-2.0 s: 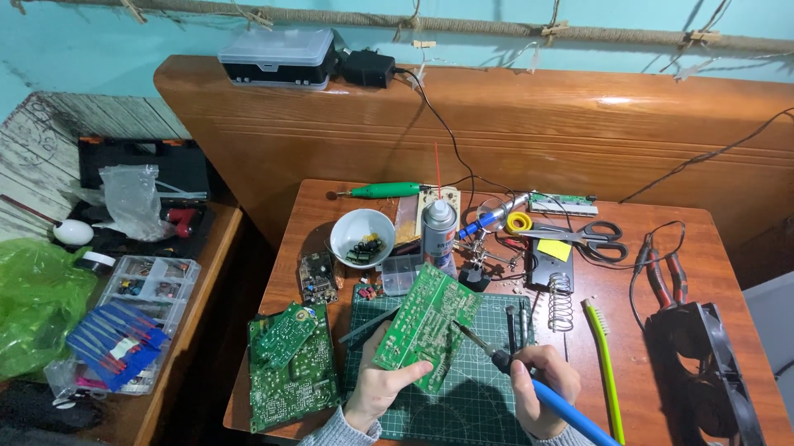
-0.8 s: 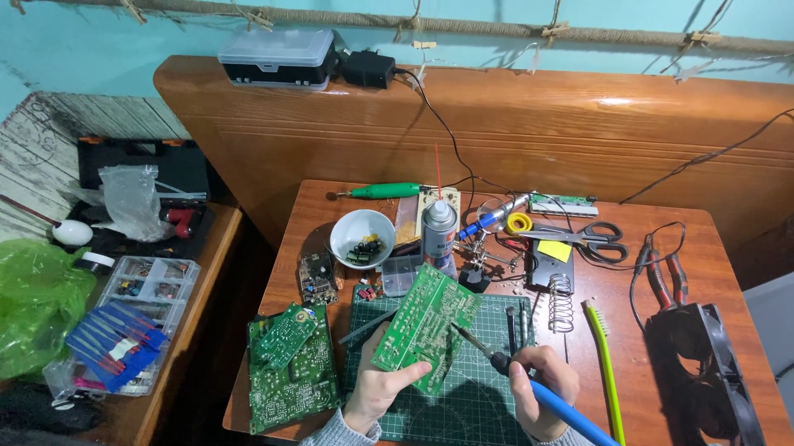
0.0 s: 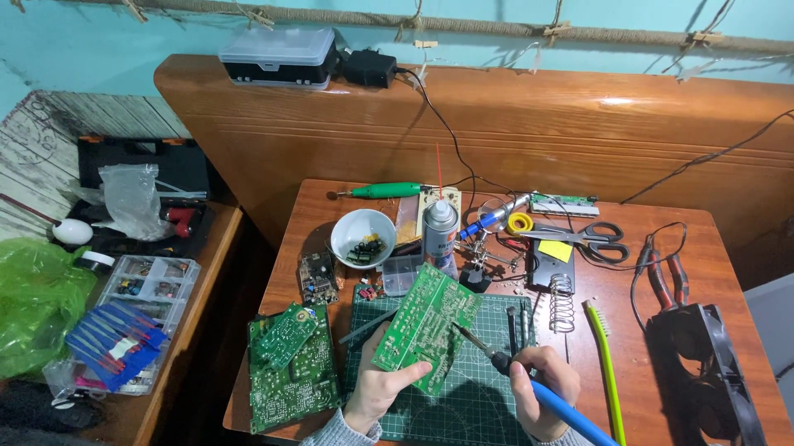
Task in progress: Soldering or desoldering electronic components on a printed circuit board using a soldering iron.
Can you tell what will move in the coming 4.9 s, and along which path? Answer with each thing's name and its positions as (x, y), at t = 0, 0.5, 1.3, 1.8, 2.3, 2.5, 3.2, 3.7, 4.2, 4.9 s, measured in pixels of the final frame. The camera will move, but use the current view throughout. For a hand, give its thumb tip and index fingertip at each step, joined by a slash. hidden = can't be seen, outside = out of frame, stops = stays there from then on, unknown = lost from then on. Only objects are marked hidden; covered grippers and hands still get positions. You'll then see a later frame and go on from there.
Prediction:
left hand: (430, 361)/(420, 330) (429, 361)/(420, 328) (431, 361)/(421, 331) (430, 361)/(420, 329) (430, 359)/(420, 328) (429, 360)/(419, 328) (429, 360)/(420, 329) (429, 358)/(420, 326) (429, 358)/(420, 319) (427, 358)/(414, 315)

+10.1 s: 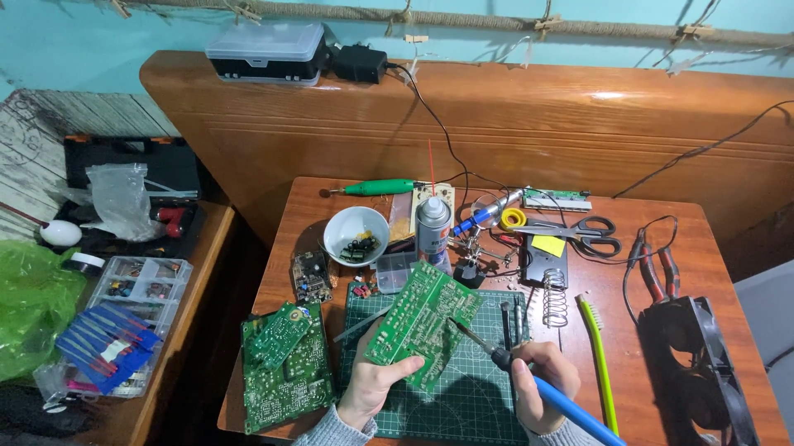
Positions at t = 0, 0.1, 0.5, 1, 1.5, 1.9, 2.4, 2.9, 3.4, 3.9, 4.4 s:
left hand: (425, 358)/(414, 318) (424, 357)/(414, 315) (426, 357)/(417, 325) (426, 359)/(415, 332) stops

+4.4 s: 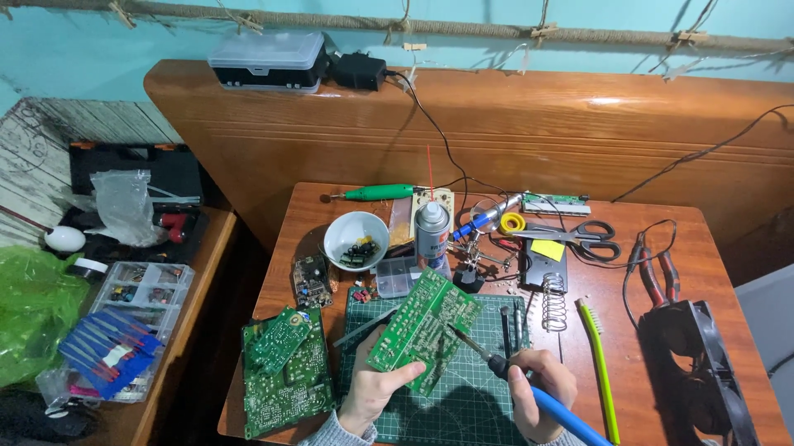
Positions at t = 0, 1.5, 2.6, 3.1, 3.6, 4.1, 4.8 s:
left hand: (425, 362)/(416, 336) (425, 361)/(417, 333) (424, 361)/(415, 321) (419, 357)/(407, 317) stops

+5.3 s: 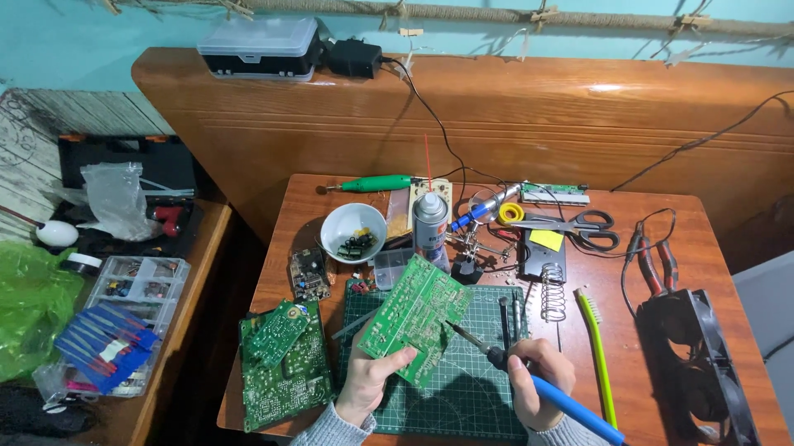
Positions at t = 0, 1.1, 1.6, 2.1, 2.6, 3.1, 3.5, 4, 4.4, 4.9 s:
blue-handled soldering iron: (535, 384) (528, 399) (525, 399) (522, 399) (525, 399) (529, 398) (526, 396) (526, 398) (527, 397) (516, 404)
right hand: (513, 358)/(509, 358) (522, 380)/(507, 375) (516, 378)/(501, 373) (514, 379)/(499, 372) (517, 376)/(502, 372) (521, 374)/(508, 372) (518, 370)/(504, 371) (518, 372)/(504, 372) (520, 373)/(505, 371) (505, 383)/(493, 379)

